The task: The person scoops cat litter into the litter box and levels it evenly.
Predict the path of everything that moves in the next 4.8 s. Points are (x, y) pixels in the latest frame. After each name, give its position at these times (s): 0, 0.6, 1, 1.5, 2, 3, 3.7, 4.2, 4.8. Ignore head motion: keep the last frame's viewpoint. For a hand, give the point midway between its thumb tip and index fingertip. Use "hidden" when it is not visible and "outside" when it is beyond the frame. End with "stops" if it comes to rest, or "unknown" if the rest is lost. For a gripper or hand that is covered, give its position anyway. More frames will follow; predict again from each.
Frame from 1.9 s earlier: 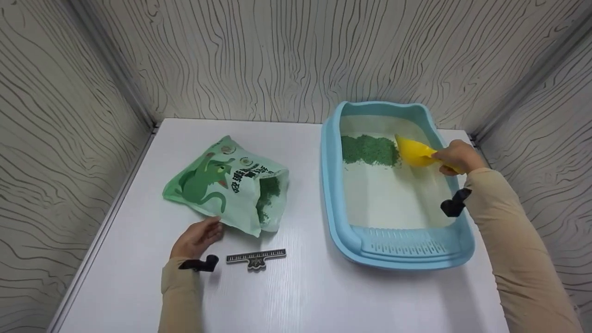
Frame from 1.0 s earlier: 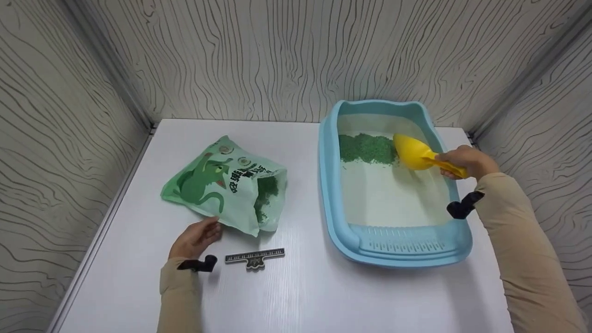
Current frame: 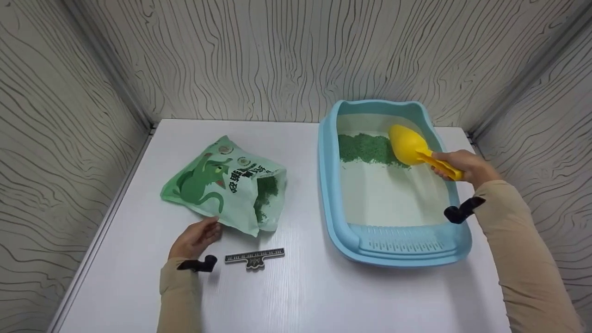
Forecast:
yellow plastic scoop: (414, 150) (411, 152) (410, 154) (408, 158) (404, 159) (372, 155) (356, 153) (353, 155) (374, 155)
right hand: (436, 166) (430, 171) (427, 180) (423, 183) (416, 183) (384, 182) (369, 181) (372, 191) (397, 192)

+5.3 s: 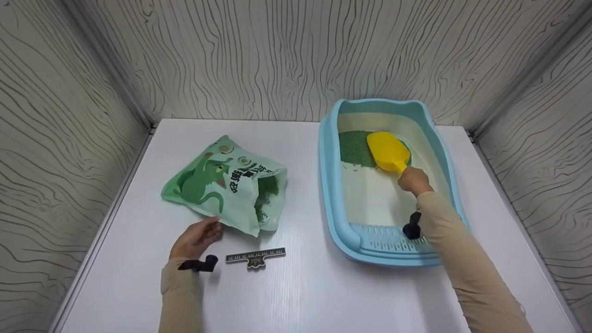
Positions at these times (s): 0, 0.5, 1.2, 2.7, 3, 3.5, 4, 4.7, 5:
yellow plastic scoop: (392, 155) (408, 160) (395, 158) (376, 140) (374, 133) (366, 122) (342, 119) (305, 126) (299, 130)
right hand: (410, 192) (420, 192) (411, 190) (400, 178) (400, 174) (392, 167) (367, 163) (330, 170) (321, 172)

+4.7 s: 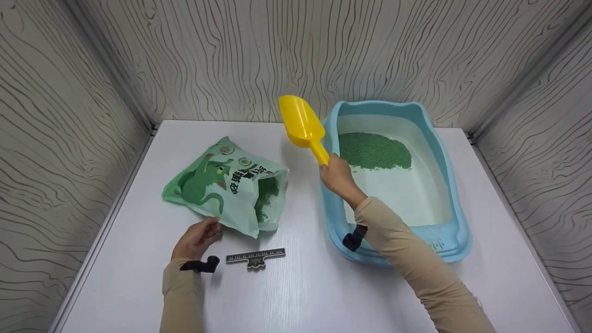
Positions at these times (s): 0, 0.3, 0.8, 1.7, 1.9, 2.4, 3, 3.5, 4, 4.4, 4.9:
yellow plastic scoop: (305, 128) (299, 131) (299, 135) (297, 144) (298, 146) (295, 153) (299, 154) stops
right hand: (330, 171) (321, 174) (319, 176) (313, 184) (312, 186) (308, 193) (309, 195) (314, 197) (314, 201) (315, 202) (307, 192)

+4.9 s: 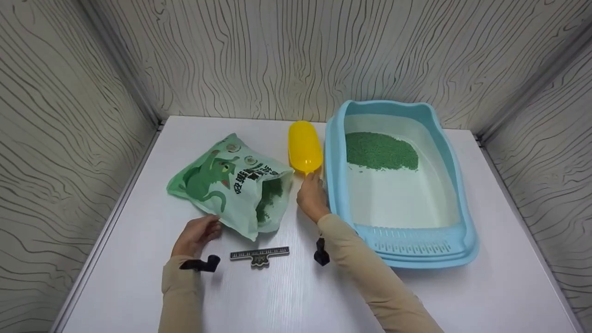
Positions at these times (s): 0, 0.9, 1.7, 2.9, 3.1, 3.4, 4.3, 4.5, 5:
left hand: (227, 227) (212, 220) (215, 202) (229, 231) (227, 232) (221, 235) (196, 229) (200, 228) (200, 232)
right hand: (312, 191) (289, 194) (295, 192) (293, 196) (294, 196) (295, 195) (292, 202) (289, 204) (286, 204)

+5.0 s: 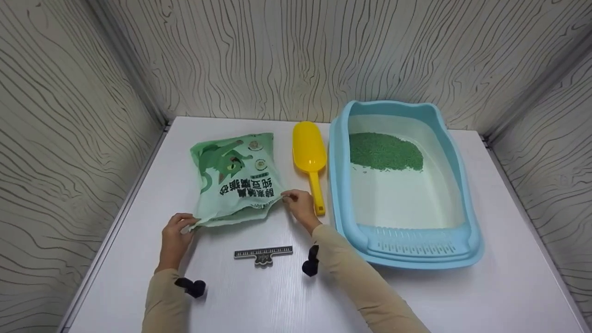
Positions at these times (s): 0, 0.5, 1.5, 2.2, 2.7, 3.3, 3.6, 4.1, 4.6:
left hand: (205, 231) (203, 225) (201, 207) (208, 227) stops
right hand: (290, 204) (293, 196) (298, 180) (301, 200) (301, 201) (302, 202) (299, 203) (287, 221) (276, 260)

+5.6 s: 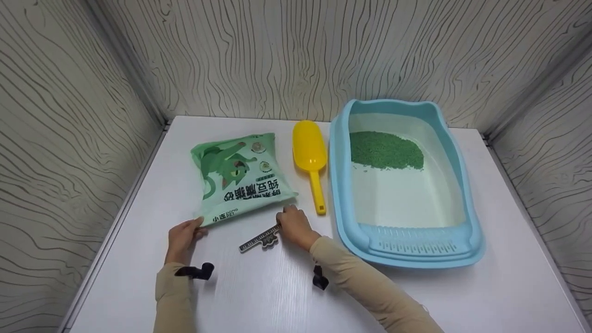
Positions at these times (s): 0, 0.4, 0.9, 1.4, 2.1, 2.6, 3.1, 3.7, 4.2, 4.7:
metal bag clip: (265, 239) (265, 237) (265, 236) (263, 232) (257, 222) (257, 216) (255, 212) (252, 207) stops
right hand: (288, 231) (289, 234) (280, 248) (277, 241) (269, 234) (268, 229) (266, 224) (264, 220) (263, 220) (266, 227)

